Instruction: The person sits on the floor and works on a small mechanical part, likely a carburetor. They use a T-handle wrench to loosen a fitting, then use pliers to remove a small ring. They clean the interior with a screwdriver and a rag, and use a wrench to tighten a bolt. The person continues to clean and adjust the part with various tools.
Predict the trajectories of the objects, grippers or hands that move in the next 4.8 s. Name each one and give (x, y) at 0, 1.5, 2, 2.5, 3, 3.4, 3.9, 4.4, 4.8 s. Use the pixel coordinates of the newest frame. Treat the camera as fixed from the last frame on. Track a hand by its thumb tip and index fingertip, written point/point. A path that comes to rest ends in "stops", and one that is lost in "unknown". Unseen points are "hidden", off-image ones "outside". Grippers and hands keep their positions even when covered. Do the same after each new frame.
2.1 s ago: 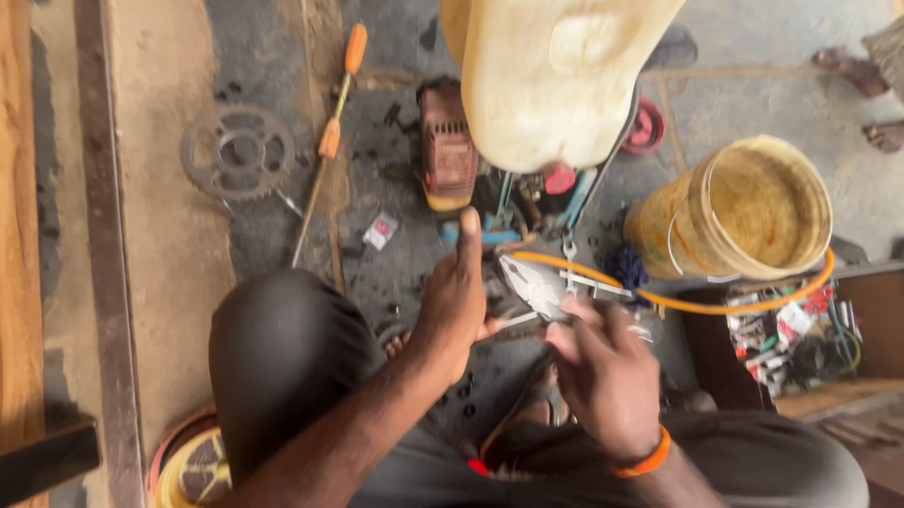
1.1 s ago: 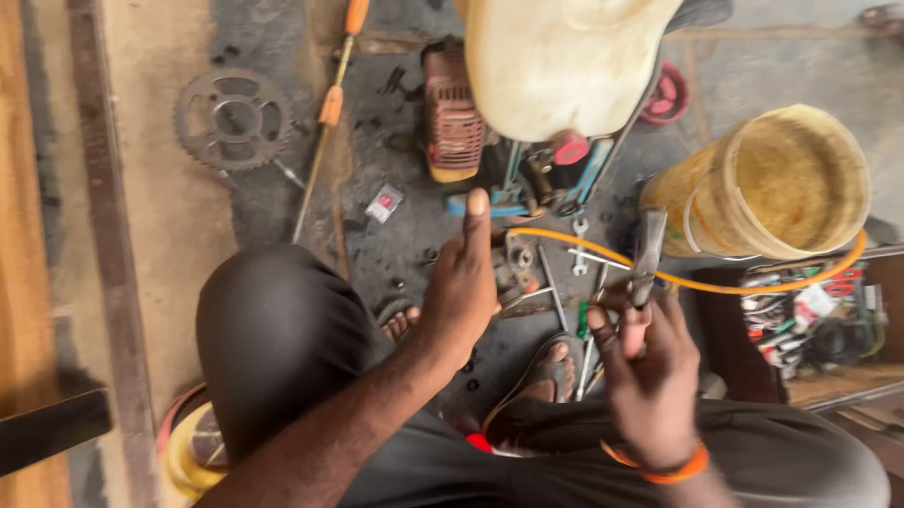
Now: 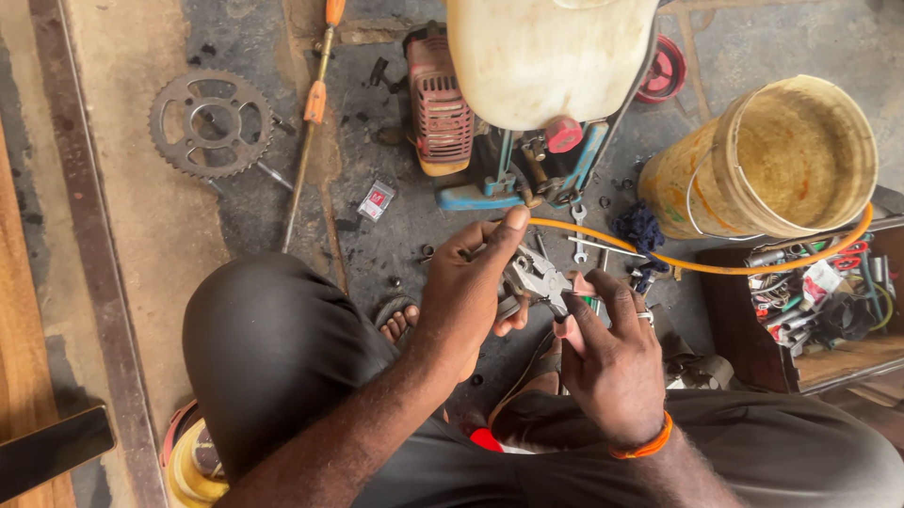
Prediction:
pink-handled pliers: (558, 296) (550, 291) (586, 281) (589, 303) hidden hidden hidden hidden hidden
left hand: (512, 216)/(520, 259) (519, 224)/(521, 245) (516, 239)/(524, 239) (508, 229)/(518, 237) (520, 239)/(533, 243) (515, 244)/(533, 255) (520, 241)/(537, 251) (524, 245)/(540, 256) (522, 248)/(535, 256)
right hand: (562, 331)/(569, 293) (558, 332)/(559, 282) (592, 330)/(591, 276) (585, 306)/(595, 297) (564, 270)/(555, 233) (539, 268)/(532, 244) (541, 285)/(536, 264) (547, 285)/(544, 266) (552, 290)/(551, 273)

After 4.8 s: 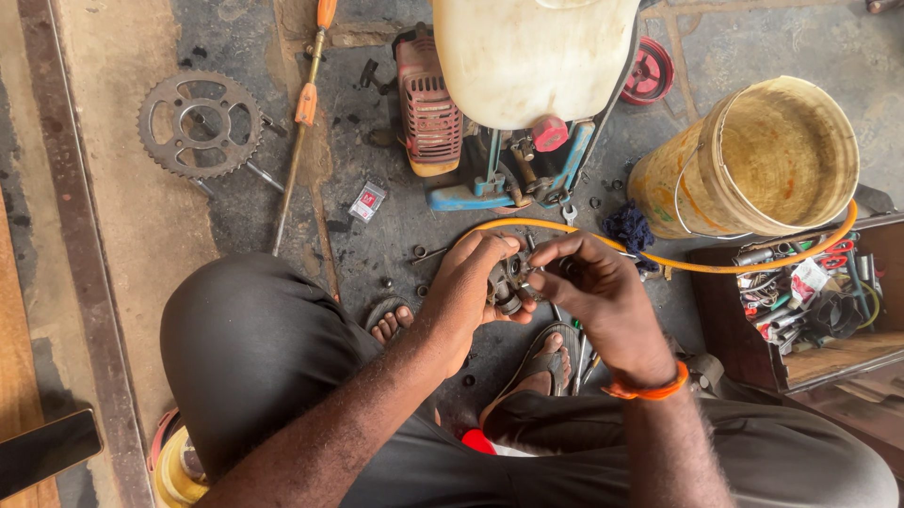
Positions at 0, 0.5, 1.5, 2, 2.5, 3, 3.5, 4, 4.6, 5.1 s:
small metal carburetor-like housing: (506, 284) (495, 276) (318, 188) (290, 165) (320, 168) (421, 211) (443, 235) (450, 243) (453, 239) (462, 240)
left hand: (508, 242)/(522, 251) (492, 235)/(501, 243) (271, 148)/(325, 151) (234, 131)/(284, 132) (269, 126)/(315, 132) (394, 161)/(430, 167) (445, 204)/(445, 181) (438, 180)/(461, 211) (447, 185)/(471, 207) (458, 190)/(479, 208)
right hand: (539, 284)/(538, 267) (571, 241)/(533, 237) (427, 275)/(429, 269) (393, 214)/(387, 197) (385, 304)/(375, 306) (463, 350)/(456, 344) (534, 296)/(543, 292) (502, 307)/(505, 302) (592, 334)/(610, 337) (594, 339)/(624, 344)

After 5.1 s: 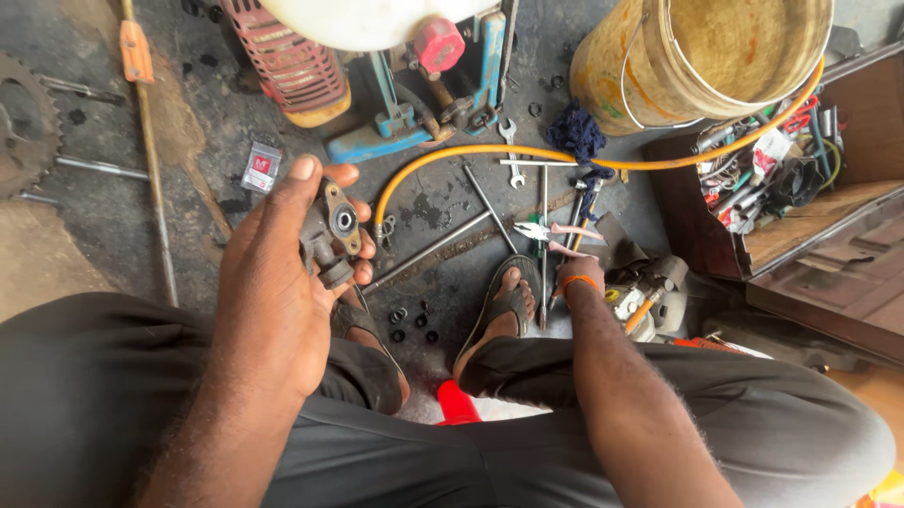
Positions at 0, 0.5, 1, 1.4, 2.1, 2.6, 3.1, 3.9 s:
small metal carburetor-like housing: (332, 234) (292, 223) (281, 257) (267, 260) (276, 245) (289, 248) stops
yellow screwdriver: (576, 248) (541, 287) (495, 246) (503, 253) (387, 322) (378, 325) (385, 314) (384, 326)
left hand: (301, 168)/(349, 180) (235, 149)/(321, 161) (216, 184)/(294, 190) (202, 187)/(275, 207) (225, 182)/(272, 183) (240, 183)/(274, 184) (235, 179)/(299, 194) (229, 173)/(289, 201)
right hand: (553, 262)/(585, 260) (535, 262)/(535, 271) (489, 224)/(475, 230) (523, 228)/(502, 240) (449, 364)/(421, 353) (433, 374)/(425, 345) (424, 348)/(421, 315) (435, 371)/(410, 356)

